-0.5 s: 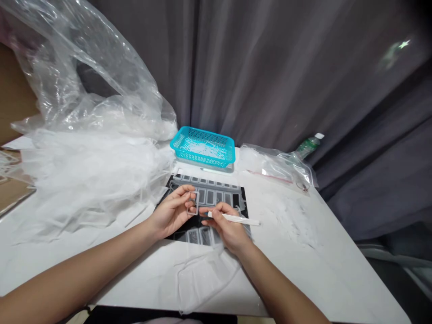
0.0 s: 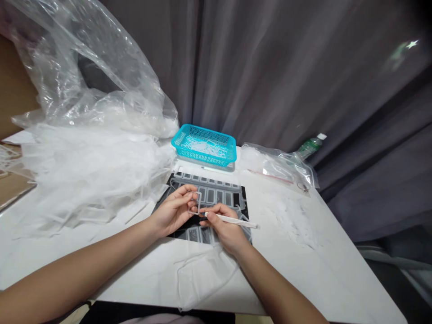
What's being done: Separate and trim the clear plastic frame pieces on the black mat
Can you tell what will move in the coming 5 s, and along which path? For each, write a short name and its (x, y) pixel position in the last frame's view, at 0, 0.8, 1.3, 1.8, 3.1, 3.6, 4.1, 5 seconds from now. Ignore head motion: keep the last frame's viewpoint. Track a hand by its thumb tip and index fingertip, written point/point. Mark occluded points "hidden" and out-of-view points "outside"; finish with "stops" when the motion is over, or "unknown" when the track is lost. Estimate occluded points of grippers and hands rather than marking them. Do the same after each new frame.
white tweezers: (231, 221) (235, 220) (235, 221) (285, 199) (253, 197) (257, 216) (269, 199) (258, 208)
small clear plastic frame: (194, 202) (199, 200) (206, 202) (199, 197) (200, 195) (194, 192) (185, 210) (195, 208)
left hand: (195, 198)/(194, 190) (201, 212)/(204, 209) (202, 211)/(206, 211) (192, 195)/(193, 202) (192, 187)/(188, 195) (190, 184)/(188, 193) (191, 190)/(192, 195) (174, 177)/(211, 192)
right hand: (208, 213)/(207, 215) (213, 208)/(213, 212) (219, 204)/(215, 204) (279, 188)/(276, 190) (258, 191)/(256, 196) (234, 222)/(229, 230) (265, 188)/(259, 190) (249, 190)/(241, 191)

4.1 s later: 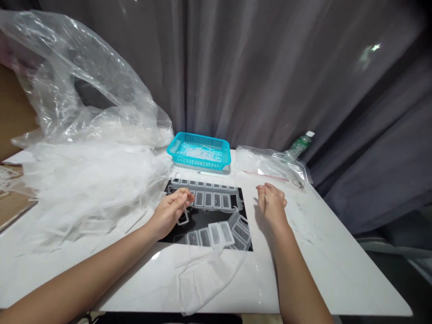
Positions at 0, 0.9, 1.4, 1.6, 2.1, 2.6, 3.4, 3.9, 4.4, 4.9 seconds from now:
white tweezers: (265, 198) (254, 207) (254, 206) (255, 207) (249, 206) (247, 205) (242, 227) (254, 213) (239, 222) (240, 216)
small clear plastic frame: (182, 214) (192, 212) (167, 216) (171, 218) hidden hidden hidden hidden hidden hidden
clear plastic strip of frames: (210, 235) (210, 235) (210, 235) (210, 235) (210, 235) (210, 235) (219, 235) (214, 216) (199, 219) (205, 218)
clear plastic strip of frames: (207, 275) (207, 275) (207, 275) (207, 275) (207, 275) (207, 275) (207, 275) (207, 275) (211, 245) (204, 247)
left hand: (187, 194)/(188, 199) (170, 184)/(206, 195) (165, 185)/(195, 183) (164, 185)/(199, 185) (200, 198)/(205, 218) (204, 166)/(199, 161) (211, 245)/(217, 222) (197, 215)/(190, 219) (206, 290)/(200, 275) (188, 220)/(186, 211)
right hand: (260, 188)/(255, 190) (244, 191)/(238, 192) (244, 191)/(238, 192) (243, 191)/(237, 193) (240, 192)/(234, 193) (239, 192)/(230, 191) (225, 234)/(230, 224) (240, 213)/(242, 208) (227, 221)/(234, 214) (234, 212)/(241, 209)

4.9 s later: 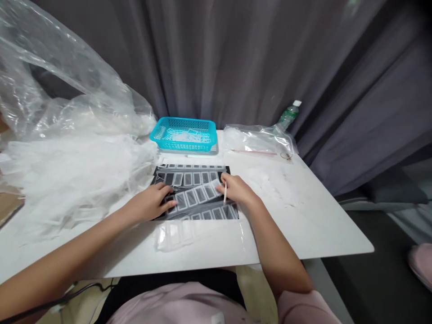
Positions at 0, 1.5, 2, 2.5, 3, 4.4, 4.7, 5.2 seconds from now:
white tweezers: (225, 192) (232, 194) (224, 199) (218, 194) (210, 186) (244, 204) (243, 202) (247, 202)
clear plastic strip of frames: (191, 196) (195, 191) (191, 185) (191, 189) (190, 173) stops
clear plastic strip of frames: (194, 221) (195, 214) (189, 207) (189, 211) (189, 195) (182, 194) (182, 194) (187, 195)
left hand: (176, 200)/(174, 193) (183, 212)/(190, 194) (175, 193)/(185, 180) (174, 199)/(181, 175) (176, 168)/(181, 160) (209, 221)/(220, 202) (205, 221)/(218, 202) (212, 232)/(219, 215)
right hand: (220, 188)/(226, 185) (222, 190)/(228, 184) (224, 193)/(224, 188) (219, 189)/(217, 186) (208, 177)/(207, 165) (224, 203)/(224, 205) stops

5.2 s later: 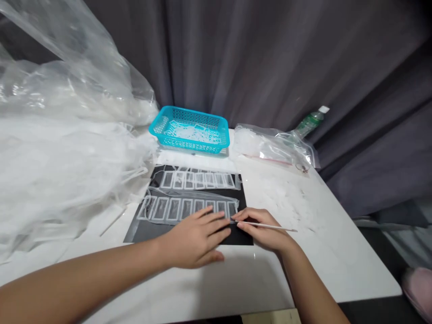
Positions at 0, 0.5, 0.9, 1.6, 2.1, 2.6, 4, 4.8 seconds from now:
white tweezers: (265, 226) (254, 212) (256, 210) (279, 218) (280, 193) (249, 201) (247, 208) (241, 214)
left hand: (221, 266)/(229, 240) (219, 250)/(231, 225) (218, 246)/(231, 222) (217, 233)/(230, 221) (213, 247)/(228, 225) (206, 236)/(220, 223) (199, 240)/(215, 223) (201, 240)/(215, 224)
right hand: (236, 224)/(234, 225) (234, 216)/(234, 219) (234, 216)/(233, 218) (270, 194)/(260, 190) (266, 189)/(265, 194) (228, 205)/(229, 206) (226, 206)/(222, 208) (221, 221)/(218, 222)

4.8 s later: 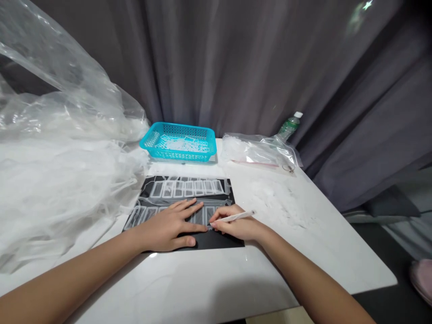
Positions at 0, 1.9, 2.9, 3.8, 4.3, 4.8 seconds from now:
white tweezers: (233, 217) hidden (210, 212) (253, 191) (197, 211) (194, 223)
left hand: (194, 245)/(208, 229) (175, 253)/(195, 231) (159, 258)/(183, 235) (148, 266)/(180, 233) (140, 266)/(169, 236) (141, 265)/(169, 236)

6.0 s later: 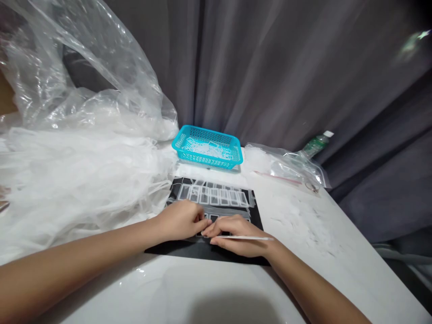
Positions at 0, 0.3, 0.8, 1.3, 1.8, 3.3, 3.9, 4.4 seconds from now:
white tweezers: (243, 238) (242, 227) (231, 250) (235, 244) (287, 227) (237, 236) (238, 243) (239, 243)
clear plastic strip of frames: (206, 219) (208, 225) (204, 227) (206, 228) (209, 227) (203, 225) stops
left hand: (208, 221)/(200, 228) (205, 221)/(202, 227) (178, 291)/(171, 303) (197, 223)/(192, 228) (190, 249)/(202, 242) (188, 267)/(207, 244) (187, 268)/(205, 246) (185, 275)/(203, 252)
right hand: (214, 243)/(212, 244) (222, 210)/(215, 205) (210, 222)/(204, 219) (208, 241)/(203, 214) (276, 213)/(273, 213) (213, 240)/(210, 246) stops

